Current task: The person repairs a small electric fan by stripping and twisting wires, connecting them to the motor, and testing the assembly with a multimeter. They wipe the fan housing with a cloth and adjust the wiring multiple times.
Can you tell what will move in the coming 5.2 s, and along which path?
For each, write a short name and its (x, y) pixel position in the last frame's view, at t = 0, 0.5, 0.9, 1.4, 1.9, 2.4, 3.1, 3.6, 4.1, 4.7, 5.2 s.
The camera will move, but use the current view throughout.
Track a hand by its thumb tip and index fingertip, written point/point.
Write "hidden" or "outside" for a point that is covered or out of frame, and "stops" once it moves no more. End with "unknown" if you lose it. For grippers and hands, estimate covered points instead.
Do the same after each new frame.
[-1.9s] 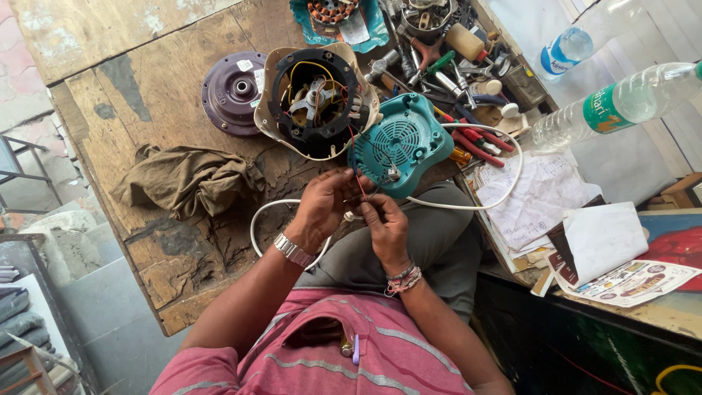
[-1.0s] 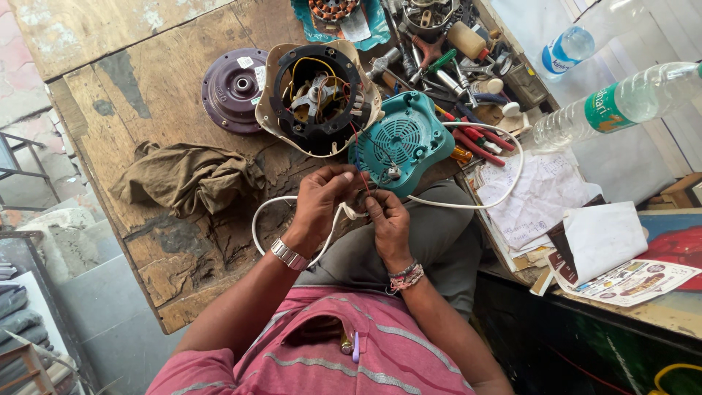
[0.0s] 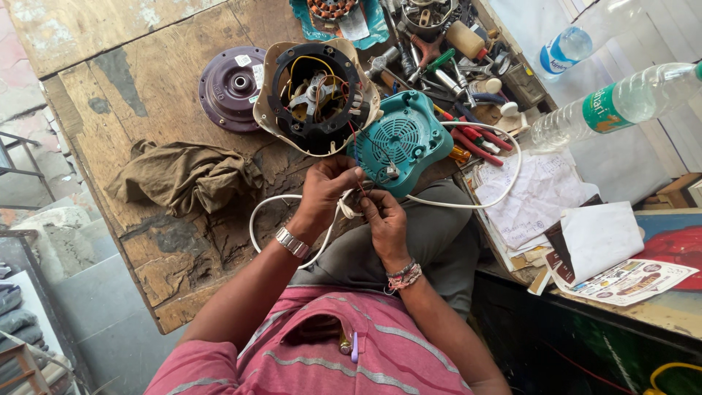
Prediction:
thin red wire: (361, 185) (357, 190) (359, 191) (356, 188) (353, 186) (359, 186) (364, 183) (362, 182) (361, 175) stops
left hand: (357, 172)/(356, 166) (357, 171)/(362, 168) (345, 170)/(354, 173) (353, 168)/(357, 171) (342, 169)/(349, 171) (348, 170)/(354, 169) (345, 168)/(356, 164) (351, 167)/(364, 162) (355, 165)/(360, 164) (358, 163)/(365, 168) (348, 164)/(356, 168)
right hand: (364, 200)/(360, 195) (354, 204)/(354, 201) (360, 201)/(356, 198) (359, 202)/(356, 198) (357, 200)/(354, 198) (365, 197)/(361, 196) (372, 200)/(365, 201) (370, 199)/(360, 200) (366, 192)/(356, 195) (379, 182)/(366, 192) (368, 187)/(360, 190)

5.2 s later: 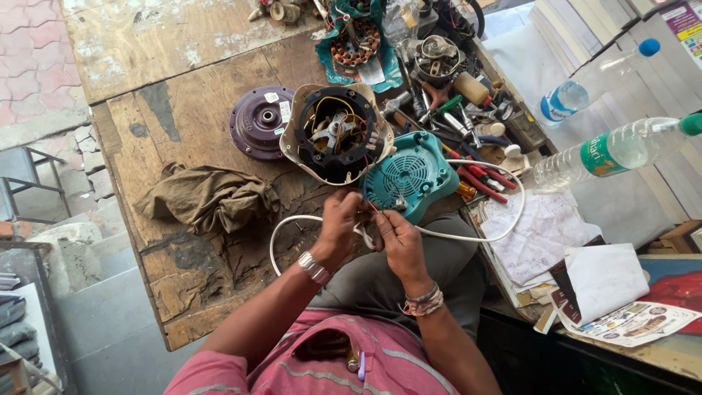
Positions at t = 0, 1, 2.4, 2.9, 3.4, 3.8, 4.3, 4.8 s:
white power cord: (363, 233) (364, 222) (366, 216) (369, 216) (361, 219) stops
thin red wire: (372, 205) (363, 175) stops
blue insulating tape strip: hidden (360, 193) (366, 181) (365, 185) (360, 185) (366, 188) (365, 175) (363, 184)
left hand: (359, 195)/(366, 198) (359, 210)/(353, 201) (361, 204)/(360, 202) (364, 209)/(363, 206) (352, 202)/(358, 194) (357, 197)/(359, 195) (354, 196)/(359, 194) (352, 201)/(356, 200)
right hand: (377, 217)/(370, 219) (393, 212)/(395, 205) (371, 170)/(377, 169) (376, 186)/(370, 171) (364, 194)/(367, 188) (373, 188)/(380, 190) (377, 154)/(384, 154) (402, 190)/(402, 185)

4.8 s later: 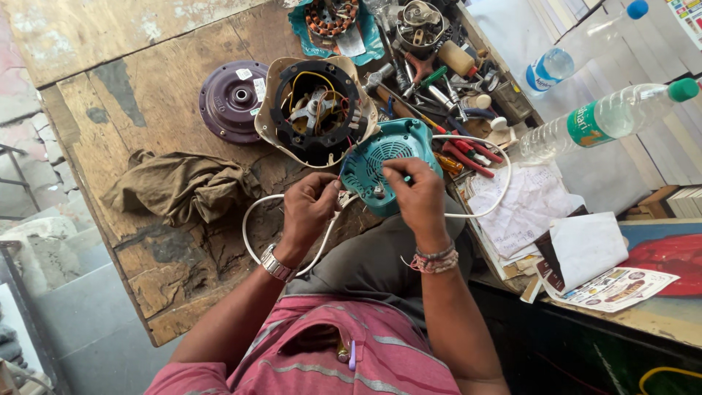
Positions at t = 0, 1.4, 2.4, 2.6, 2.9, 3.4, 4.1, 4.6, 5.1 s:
white power cord: (348, 201) (349, 200) (248, 214) (247, 213) (355, 199) (350, 200) (248, 215) (246, 214) (355, 198)
blue insulating tape strip: (348, 165) (352, 167) (354, 162) (357, 158) (362, 151) (364, 145) (359, 162) (359, 161) (362, 150)
left hand: (337, 183)/(341, 181) (341, 185)/(349, 178) (354, 194)/(355, 186) (351, 193)/(357, 175) (349, 187)/(355, 174) (342, 183)/(345, 172) (356, 201)/(360, 177) (354, 200)/(359, 178) (346, 192)/(353, 174)
right hand: (388, 169)/(387, 163) (358, 179)/(357, 172) (351, 173)/(352, 153) (353, 164)/(354, 153) (370, 141)/(375, 141) (385, 133)/(389, 132) (365, 168)/(363, 156) (354, 168)/(359, 152) (378, 133)/(378, 133)

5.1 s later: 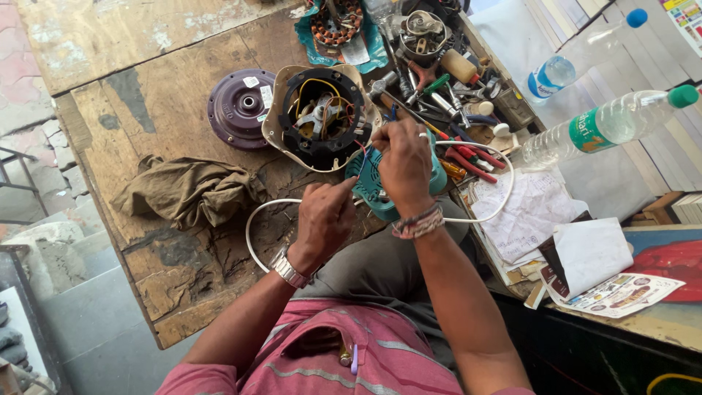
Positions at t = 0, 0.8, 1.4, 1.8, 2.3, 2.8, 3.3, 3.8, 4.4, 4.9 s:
white power cord: (359, 203) (356, 204) (256, 220) (255, 221) (255, 220) (354, 210) (256, 220) (355, 206) stops
blue insulating tape strip: (366, 156) (361, 169) (356, 180) (363, 183) (369, 143) (359, 176) (365, 164) (370, 151) (373, 174) (368, 160)
left hand: (350, 197)/(357, 179) (348, 200)/(354, 187) (358, 204)/(356, 202) (359, 202)/(356, 196) (354, 196)/(353, 193) (356, 209)/(360, 193) (360, 208)/(361, 198) (352, 204)/(352, 196) (346, 205)/(351, 192) (341, 196)/(348, 188)
right hand: (382, 139)/(382, 139) (360, 183)/(359, 178) (356, 190)/(355, 169) (364, 167)/(370, 166) (376, 110)/(377, 109) (367, 194)/(361, 186) (358, 186)/(362, 170) (381, 116)/(384, 118) (398, 185)/(397, 184) (404, 137)/(406, 141)

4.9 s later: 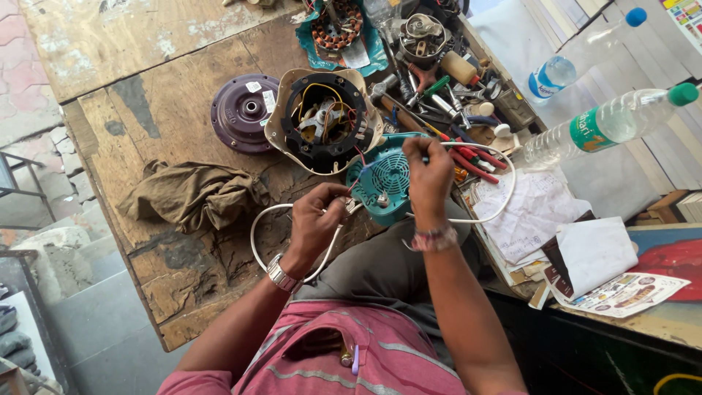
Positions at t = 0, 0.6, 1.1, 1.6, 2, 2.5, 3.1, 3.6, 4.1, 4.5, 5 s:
white power cord: (352, 208) (255, 223) (255, 222) (254, 222) (358, 207) (355, 208) (350, 211) (352, 210) (256, 223) stops
blue insulating tape strip: (370, 162) (357, 185) (363, 174) (373, 163) (369, 156) (370, 148) (364, 191) (364, 178) (356, 185) (359, 175) (363, 162)
left hand: (343, 198)/(350, 191) (359, 213)/(360, 202) (360, 211)/(359, 206) (356, 208)/(356, 200) (354, 208)/(354, 200) (350, 202)/(349, 195) (337, 192)/(342, 193) (344, 193)/(347, 189) (352, 207)/(341, 194) (356, 208)/(352, 196) (351, 202)/(353, 191)
right hand: (405, 139)/(407, 142) (370, 190)/(371, 176) (359, 197)/(352, 186) (384, 145)/(385, 143) (376, 141)/(379, 141) (383, 112)/(380, 113) (395, 203)/(383, 202) (387, 188)/(389, 183) (360, 197)/(364, 184) (369, 188)/(371, 185) (366, 123)/(366, 124)

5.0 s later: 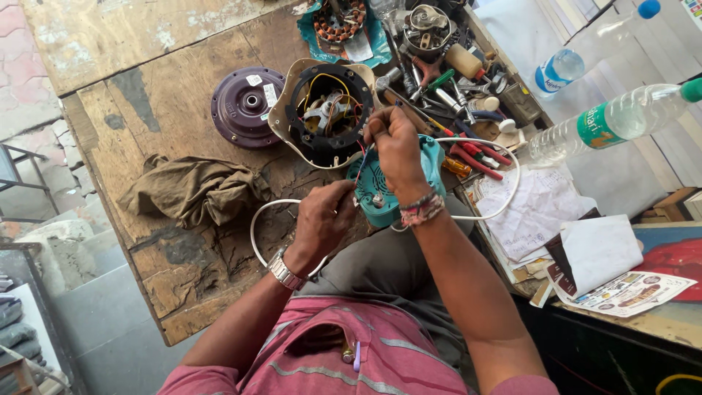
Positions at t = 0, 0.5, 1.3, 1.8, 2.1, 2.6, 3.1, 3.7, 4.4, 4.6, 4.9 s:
white power cord: (256, 218) (353, 205) (349, 212) (352, 222) (354, 233) (363, 231) (367, 228) (259, 217) (353, 210) stops
thin red wire: (362, 159) (365, 160) (351, 173) (357, 184) (365, 172) (369, 169) (357, 168) (362, 165) (364, 162) (372, 174) (372, 174)
blue insulating tape strip: (365, 157) (376, 153) (361, 166) (361, 174) (367, 173) (373, 180) (346, 158) (368, 178) (375, 179) stops
left hand: (353, 198)/(355, 187) (349, 198)/(349, 192) (338, 202)/(345, 197) (354, 215)/(341, 187) (356, 211)/(352, 187) (323, 181)/(323, 180) (304, 109)/(299, 117) (383, 240)/(391, 220) (357, 170)/(359, 159) (360, 173)/(367, 161) (356, 163)/(365, 158)
right hand: (369, 118)/(369, 119) (393, 112)/(393, 114) (406, 164)/(408, 158) (366, 207)/(365, 182) (360, 205)/(366, 180) (378, 193)/(376, 182) (365, 185)/(363, 183) (382, 213)/(377, 195) (396, 220)/(392, 209) (408, 216)/(399, 206) (421, 209)/(408, 199)

